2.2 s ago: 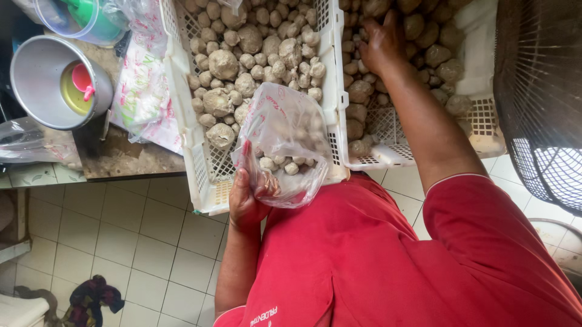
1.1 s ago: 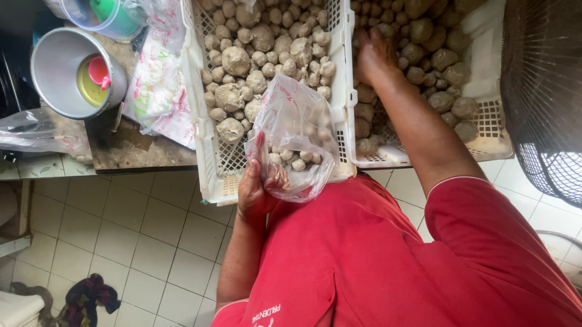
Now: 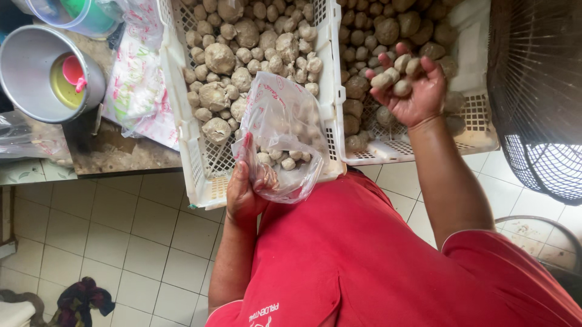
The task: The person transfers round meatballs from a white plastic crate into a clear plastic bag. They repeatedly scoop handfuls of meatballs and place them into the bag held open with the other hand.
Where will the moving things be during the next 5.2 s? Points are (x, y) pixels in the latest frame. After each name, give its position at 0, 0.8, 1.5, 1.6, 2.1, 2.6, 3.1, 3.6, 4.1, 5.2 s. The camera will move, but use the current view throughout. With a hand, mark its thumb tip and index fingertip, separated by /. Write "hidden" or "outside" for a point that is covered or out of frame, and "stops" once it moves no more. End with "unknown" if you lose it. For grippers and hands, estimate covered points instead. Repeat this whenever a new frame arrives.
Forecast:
handful of small meatballs: (397, 74) (293, 144) hidden hidden hidden hidden hidden hidden hidden hidden
handful of small meatballs: hidden hidden hidden hidden hidden hidden hidden (410, 49) (400, 72) hidden
left hand: (238, 163)/(252, 135) (247, 162)/(264, 136) (242, 161)/(257, 136) (239, 160)/(254, 135) (238, 163)/(253, 135) (235, 164)/(251, 136) (233, 169)/(248, 136) (233, 165)/(247, 136) (240, 162)/(256, 134) (236, 162)/(250, 133)
right hand: (425, 58)/(400, 49) (294, 135)/(285, 120) (386, 40)/(394, 19) (381, 37)/(385, 15) (408, 113)/(417, 109) (359, 61)/(366, 32) (350, 59)/(364, 30) (437, 30)/(410, 17) (412, 48)/(400, 39) (354, 39)/(367, 1)

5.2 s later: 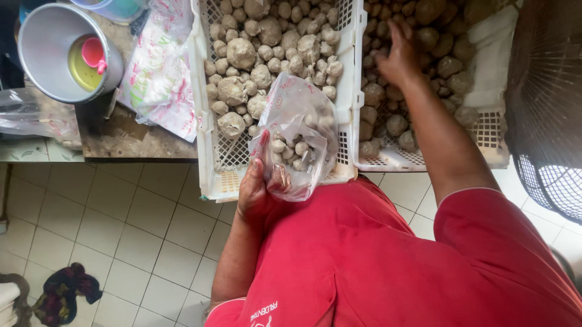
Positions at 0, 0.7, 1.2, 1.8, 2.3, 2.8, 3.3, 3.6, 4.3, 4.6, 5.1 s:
handful of small meatballs: hidden (384, 48) (424, 76) (291, 145) hidden hidden hidden hidden hidden hidden hidden
handful of small meatballs: hidden hidden hidden hidden hidden hidden (375, 44) (393, 44) (390, 48) (388, 50) (386, 53)
right hand: (374, 51)/(391, 15) (374, 54)/(382, 44) (456, 55)/(434, 37) (288, 149)/(280, 130) (361, 49)/(385, 13) (362, 38)/(375, 18) (364, 54)/(372, 41) (397, 31)/(392, 27) (371, 65)/(373, 46) (373, 65)/(370, 48) (379, 51)/(376, 41)

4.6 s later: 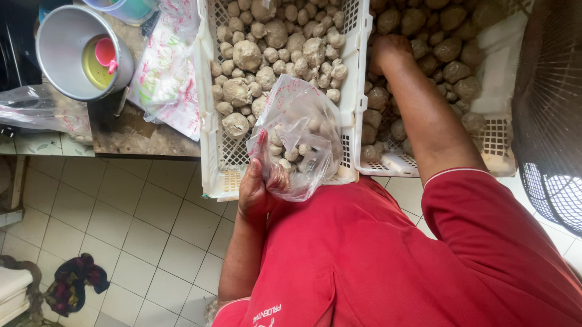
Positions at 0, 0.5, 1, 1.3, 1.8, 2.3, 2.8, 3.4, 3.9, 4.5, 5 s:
clear plastic bag with red print: (296, 139) (298, 140) (302, 135) (303, 125) (308, 136) (299, 136) (301, 136) (299, 137) (300, 134) (296, 124) (315, 143)
handful of small meatballs: (392, 53) (390, 56) (404, 88) (315, 161) hidden hidden hidden hidden hidden hidden hidden
handful of small meatballs: hidden hidden hidden hidden hidden hidden hidden (386, 53) (419, 53) (305, 152) hidden
left hand: (252, 160)/(266, 133) (252, 159)/(267, 132) (261, 157)/(275, 130) (267, 152)/(281, 127) (260, 158)/(274, 130) (253, 158)/(264, 132) (253, 158)/(266, 131) (253, 157)/(266, 130) (255, 154)/(271, 128) (261, 153)/(272, 128) (253, 159)/(274, 133)
right hand: (376, 67)/(375, 49) (382, 54)/(379, 43) (445, 66)/(409, 57) (325, 142)/(293, 141) (385, 134)/(364, 128) (360, 50)/(375, 16) (366, 35)/(362, 35) (394, 33)/(379, 37) (446, 33)/(426, 27) (316, 130)/(290, 137) (348, 121)/(363, 94)

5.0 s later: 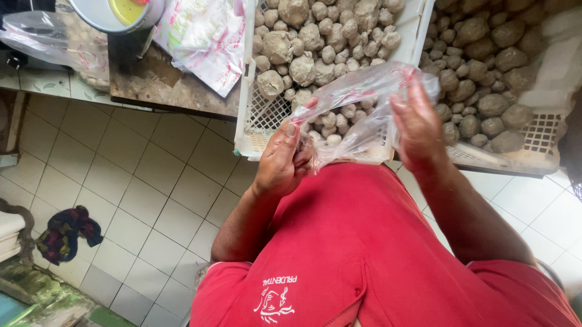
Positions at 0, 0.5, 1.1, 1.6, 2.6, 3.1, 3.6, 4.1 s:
clear plastic bag with red print: (355, 118) (351, 123) (335, 118) (334, 120) (333, 115) (340, 113) (352, 115) (339, 119)
handful of small meatballs: hidden hidden hidden hidden (451, 64) (413, 113) hidden hidden
left hand: (292, 125)/(314, 102) (303, 133)/(317, 116) (286, 130)/(306, 112) (296, 130)/(318, 115) (290, 127)/(313, 108) (296, 121)/(318, 104) (297, 122)/(316, 103) (285, 132)/(306, 115)
right hand: (394, 98)/(410, 74) (468, 61)/(465, 59) (400, 41)/(407, 19) (392, 36)/(401, 19) (475, 39)/(459, 42) (447, 94)/(411, 87) (400, 105)/(399, 89) (447, 41)/(459, 23)

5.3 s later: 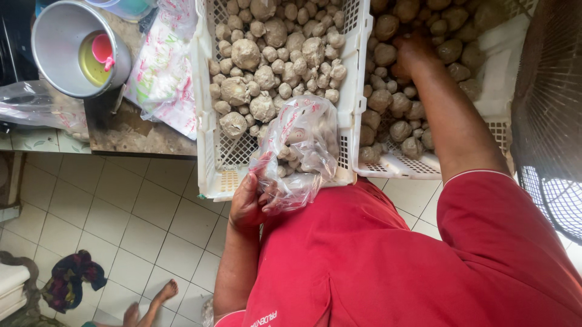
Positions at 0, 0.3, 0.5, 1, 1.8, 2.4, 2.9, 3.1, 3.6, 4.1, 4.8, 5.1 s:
clear plastic bag with red print: (296, 153) (293, 154) (294, 154) (295, 155) (295, 152) (285, 152) (288, 141) (291, 149) (300, 146) (297, 141) (298, 142) (300, 146)
handful of small meatballs: hidden (407, 46) (428, 51) (420, 88) (408, 105) (350, 138) (299, 168) hidden hidden hidden hidden hidden
handful of small meatballs: hidden hidden hidden hidden hidden hidden hidden hidden hidden hidden (415, 42) (440, 71)
left hand: (248, 174)/(269, 155) (248, 174)/(268, 154) (248, 174)/(270, 154) (253, 169)/(275, 152) (253, 170)/(274, 152) (244, 170)/(264, 151) (251, 164)/(271, 151) (251, 169)/(271, 151) (243, 165)/(263, 147) (240, 163)/(261, 143) (241, 165)/(262, 145) (248, 164)/(269, 146)
right hand: (393, 59)/(396, 44) (398, 59)/(403, 46) (436, 48)/(433, 35) (415, 78)/(423, 72) (427, 92)/(420, 93) (372, 58)/(375, 55) (302, 170)/(291, 162) (279, 148)/(285, 123) (402, 52)/(413, 33) (402, 26)/(415, 10) (418, 25)/(422, 16) (479, 59)/(459, 42)

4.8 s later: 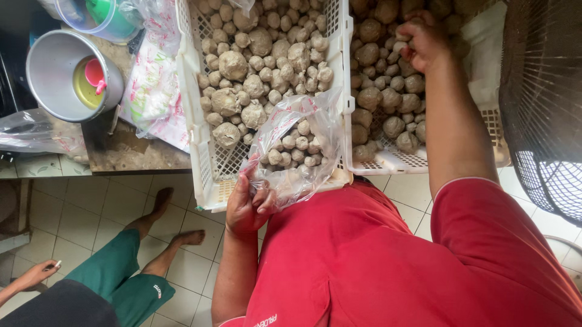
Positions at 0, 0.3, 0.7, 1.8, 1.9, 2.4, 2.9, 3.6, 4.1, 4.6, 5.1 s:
handful of small meatballs: (403, 42) (427, 70) (418, 97) hidden hidden hidden hidden hidden hidden hidden hidden
left hand: (238, 175)/(257, 154) (245, 174)/(265, 155) (248, 171)/(267, 152) (247, 175)/(265, 155) (250, 174)/(269, 155) (244, 172)/(261, 151) (241, 171)/(256, 149) (261, 184)/(252, 148) (250, 179)/(250, 149) (249, 178)/(252, 149) (252, 182)/(254, 151)
right hand: (404, 25)/(408, 16) (465, 55)/(443, 40) (438, 85)/(424, 68) (353, 119)/(359, 115) (351, 116)/(358, 111) (355, 120)/(356, 121) (354, 118)/(351, 111) (290, 157)/(284, 140) (380, 69)/(391, 34) (373, 69)/(388, 36) (410, 57)/(399, 45)

